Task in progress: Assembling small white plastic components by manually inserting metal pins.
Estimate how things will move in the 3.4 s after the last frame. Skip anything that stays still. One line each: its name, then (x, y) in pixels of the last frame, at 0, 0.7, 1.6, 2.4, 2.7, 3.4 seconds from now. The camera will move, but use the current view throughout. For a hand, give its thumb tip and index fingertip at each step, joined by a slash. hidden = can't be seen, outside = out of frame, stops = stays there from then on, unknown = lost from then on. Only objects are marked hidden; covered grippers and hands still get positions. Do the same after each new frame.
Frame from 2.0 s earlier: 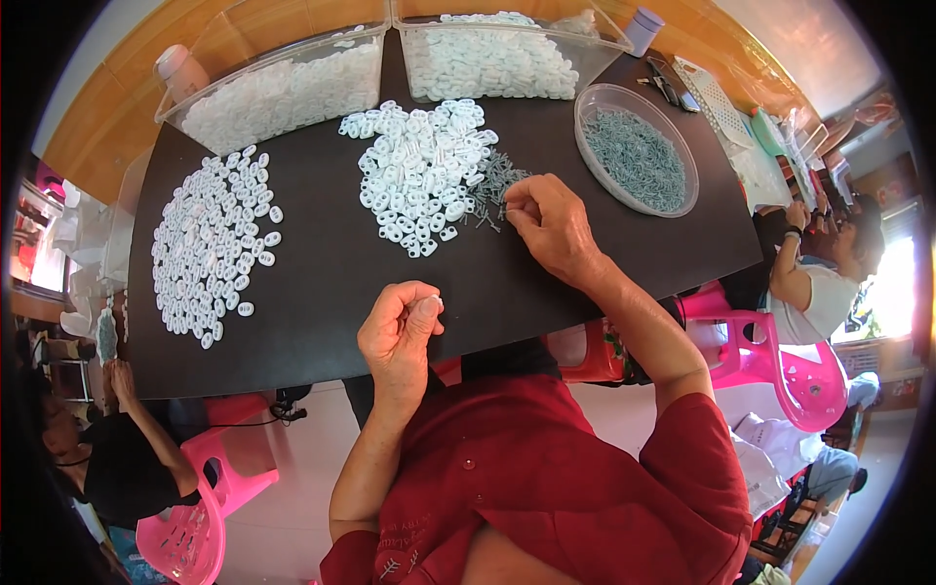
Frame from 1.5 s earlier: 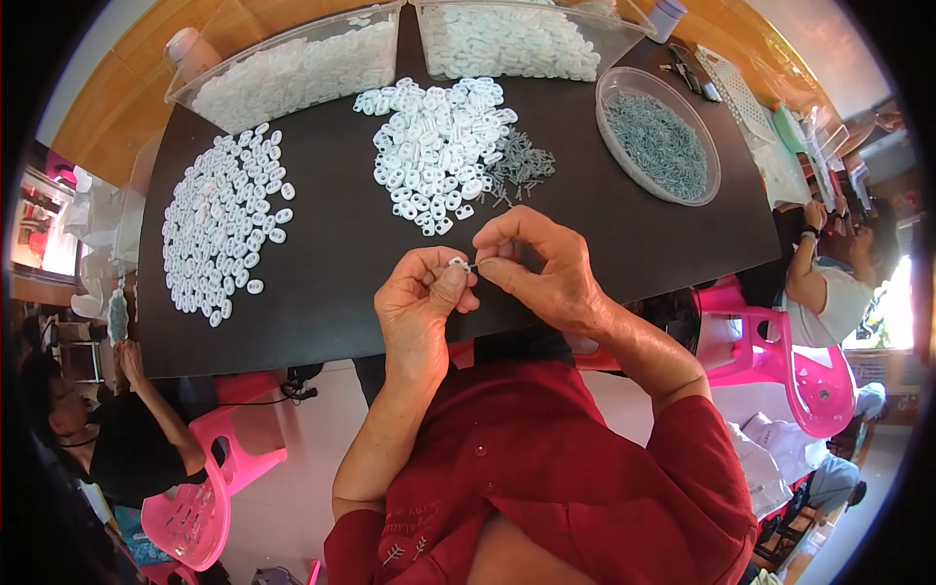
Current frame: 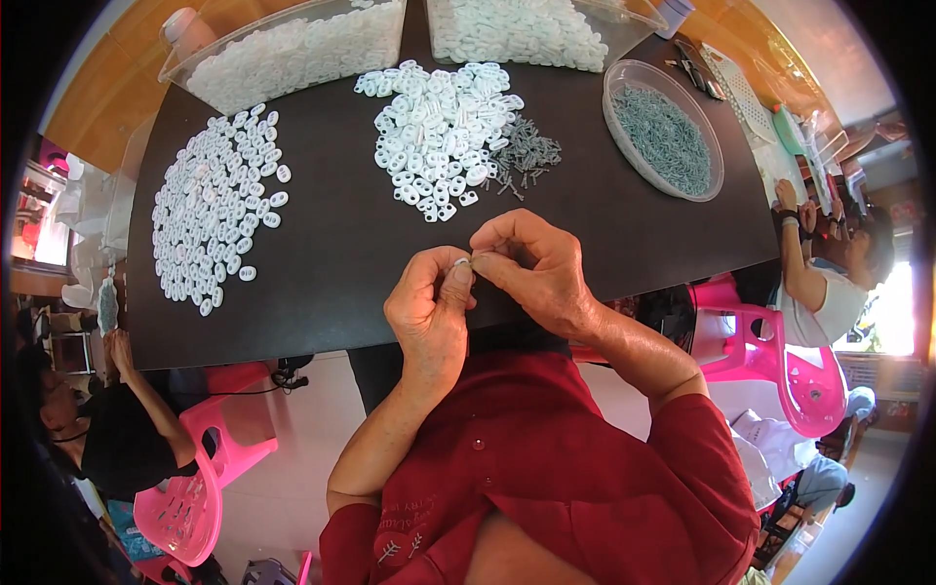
small white plastic piece: (462, 262) (460, 260) (446, 248) (443, 257) stops
small grey pin: (471, 260) (467, 260) (458, 245) (455, 254) stops
left hand: (469, 264)/(469, 261) (466, 264)/(465, 258) (443, 252)/(447, 243) (442, 259)/(444, 246) stops

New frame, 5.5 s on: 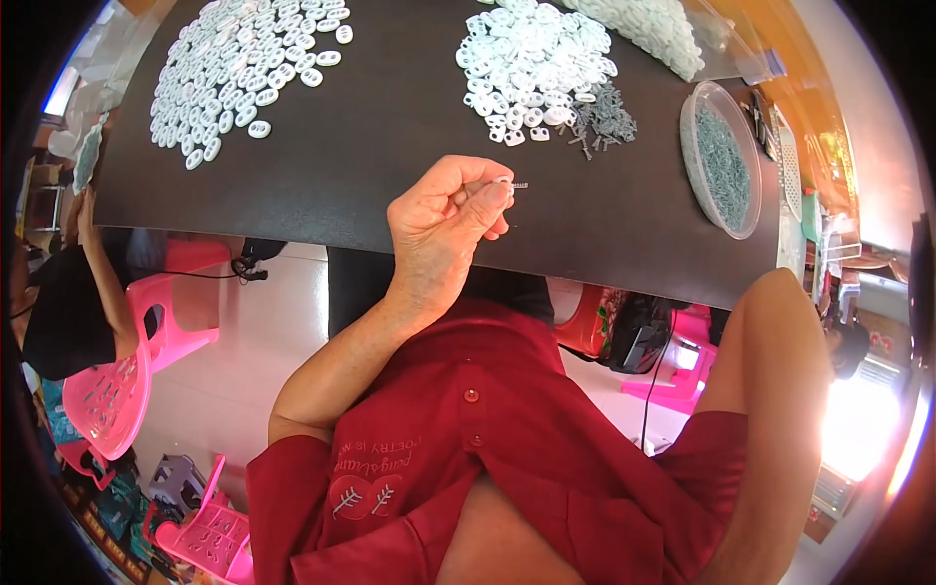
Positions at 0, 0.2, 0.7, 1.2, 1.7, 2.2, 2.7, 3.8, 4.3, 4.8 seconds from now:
small white plastic piece: (505, 181) (508, 181) (514, 188) (499, 184) (496, 170) (498, 161) (498, 164) (499, 174) (498, 174) (507, 179)
small grey pin: (519, 186) (523, 185) (529, 192) (514, 185) (511, 170) (511, 160) (511, 167) stops
white oval two-hole plastic piece: (557, 116) (557, 116) (557, 116) (554, 116) (550, 158) (535, 157) (528, 167) (526, 163) (513, 167) (515, 170)
left hand: (506, 184)/(511, 175) (506, 186)/(510, 177) (501, 189)/(504, 184) (500, 188)/(503, 175) (499, 171)/(501, 166) (498, 158)/(502, 157) (495, 161)/(500, 159) (500, 176)/(501, 164) (503, 177)/(502, 161) (512, 178)/(506, 152)
right hand: (747, 566)/outside (747, 551)/outside (678, 460)/(659, 490) (572, 122)/(562, 108) (554, 170)/(550, 147) (544, 165)/(534, 145) (531, 174)/(517, 158) (537, 166)/(524, 149) (526, 172)/(518, 154) (527, 174)/(521, 162)

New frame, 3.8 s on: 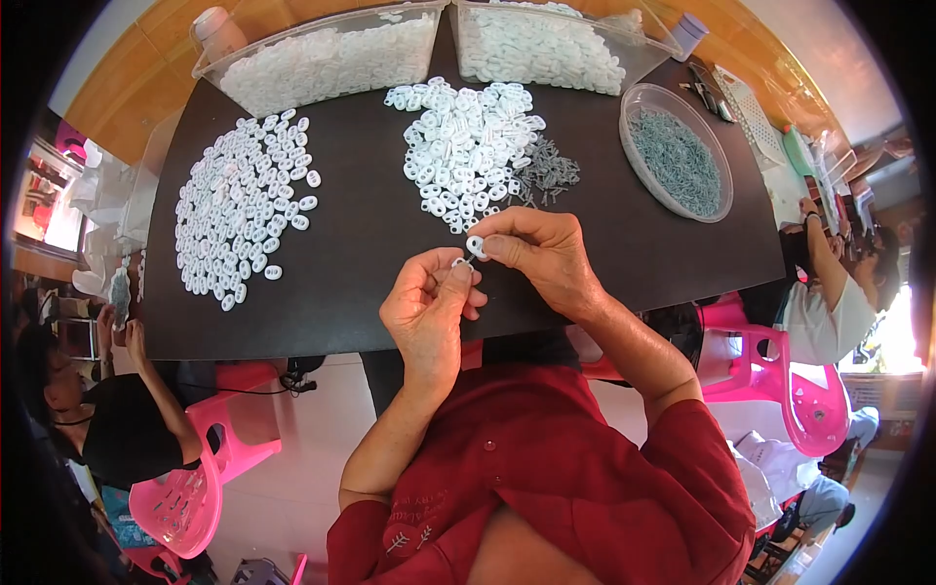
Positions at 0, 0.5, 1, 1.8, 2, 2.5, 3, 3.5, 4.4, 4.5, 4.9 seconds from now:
small white plastic piece: (461, 263) (460, 263) (468, 264) (473, 263) (474, 264) (473, 269) (469, 274) (466, 274) outside hidden hidden
white oval two-hole plastic piece: (477, 247) (469, 254) (472, 256) (473, 253) (473, 252) (473, 260) (469, 268) (465, 269) outside hidden hidden
left hand: (461, 265)/(461, 254) (465, 265)/(461, 251) (471, 264)/(462, 243) (461, 259)/(460, 241) (465, 260)/(463, 237) (458, 271)/(459, 246) (455, 278)/(457, 257) (454, 276)/(453, 259) (408, 230)/(402, 216) (410, 233)/(406, 222) (446, 236)/(442, 222)
right hand: (489, 245)/(475, 235) (485, 252)/(472, 241) (486, 253)/(477, 246) (480, 268)/(472, 239) (482, 272)/(476, 239) (475, 278)/(477, 244) (470, 282)/(478, 251) (467, 278)/(475, 254) outside (434, 1)/outside (547, 202)/(545, 196)

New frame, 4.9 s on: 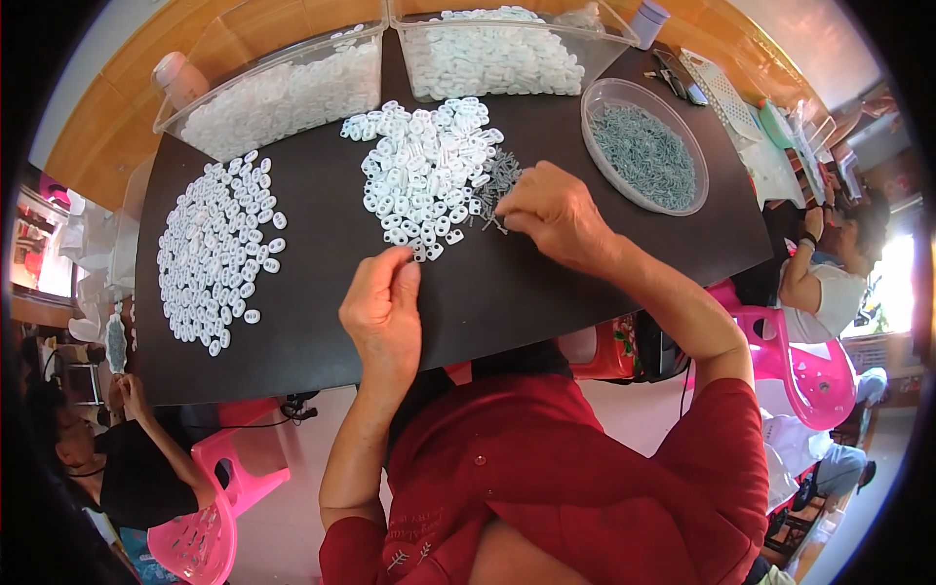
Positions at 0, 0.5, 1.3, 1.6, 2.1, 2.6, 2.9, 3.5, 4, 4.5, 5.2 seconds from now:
small grey pin: hidden (498, 232) (475, 243) (481, 236) (486, 227) (482, 226) (481, 229) (491, 233) (485, 231) (486, 229) (502, 213)
left hand: (412, 265)/(407, 251) (402, 266)/(396, 252) (467, 246)/(461, 250) (472, 242)/(464, 247) (480, 236)/(473, 241) (481, 235)/(472, 234) (474, 229)/(471, 239) (489, 238)/(479, 241) (485, 237)/(475, 236) stops
right hand: (512, 217)/(509, 211) (513, 227)/(513, 227) (487, 249)/(484, 249) (489, 242)/(487, 239) (494, 234)/(491, 222) (494, 231)/(488, 218) (492, 239)/(488, 227) (503, 239)/(501, 238) (501, 237)/(495, 243) (496, 240)/(493, 238) (513, 217)/(508, 213)

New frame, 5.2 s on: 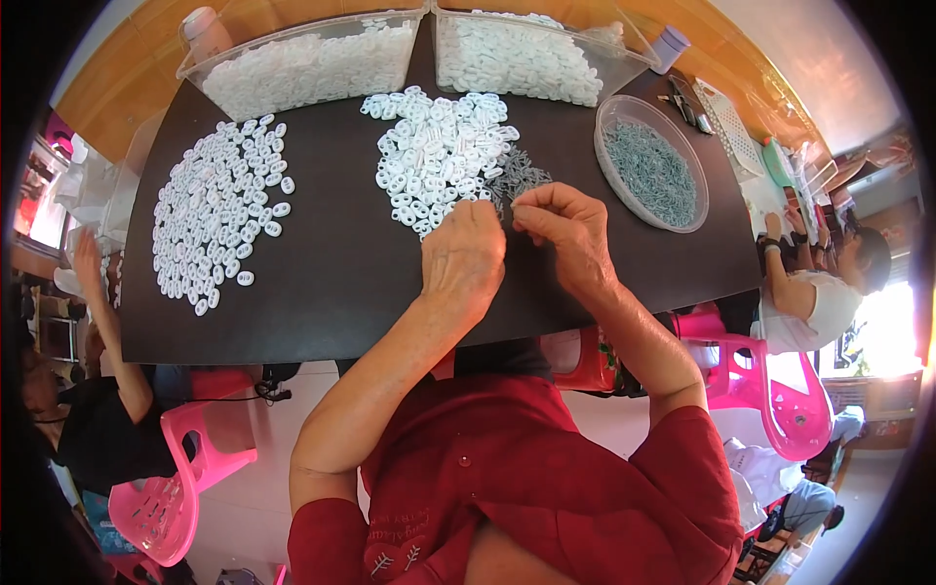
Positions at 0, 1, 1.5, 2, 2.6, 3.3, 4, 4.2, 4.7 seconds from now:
small grey pin: (512, 208) (519, 236) (508, 240) (477, 241) (437, 259) (435, 260) (427, 262) stops
small white plastic piece: hidden (408, 212) (405, 218) (403, 234) (423, 260) stops
left hand: (489, 232)/(486, 224) (399, 220)/(397, 208) (397, 222)/(388, 212) (415, 243)/(414, 235) (422, 258)/(430, 251) (426, 263)/(432, 257) stops
right hand: (522, 213)/(517, 209) (529, 238)/(529, 235) (519, 245)/(520, 238) (487, 247)/(484, 242) (453, 261)/(450, 257) (450, 264)/(444, 265) (440, 264)/(438, 269) (437, 266)/(436, 264) (439, 268)/(440, 271)

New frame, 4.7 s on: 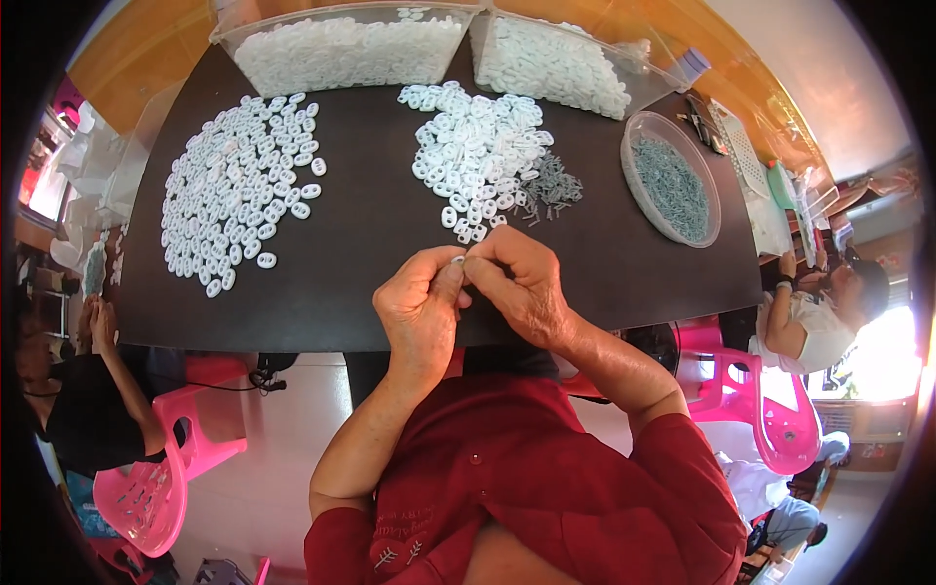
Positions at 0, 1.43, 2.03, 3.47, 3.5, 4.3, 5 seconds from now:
small grey pin: (465, 259) (457, 253) (460, 254) (432, 254) (435, 254) (449, 258) (453, 259)
small white plastic piece: (459, 259) (444, 254) (447, 253) (424, 263) (428, 263) (443, 263) (449, 266)
white oval two-hole plastic piece: hidden (512, 236) (512, 246) (452, 239) (454, 237) (452, 247) (453, 258)
left hand: (461, 262)/(468, 254) (444, 255)/(449, 245) (448, 256)/(452, 239) (422, 265)/(420, 247) (426, 264)/(425, 247) (446, 266)/(446, 249) (451, 269)/(448, 243)
right hand: (475, 262)/(475, 265) (542, 242)/(536, 230) (523, 245)/(525, 243) (462, 240)/(453, 227) (465, 239)/(455, 226) (463, 246)/(456, 238) (467, 262)/(456, 249)

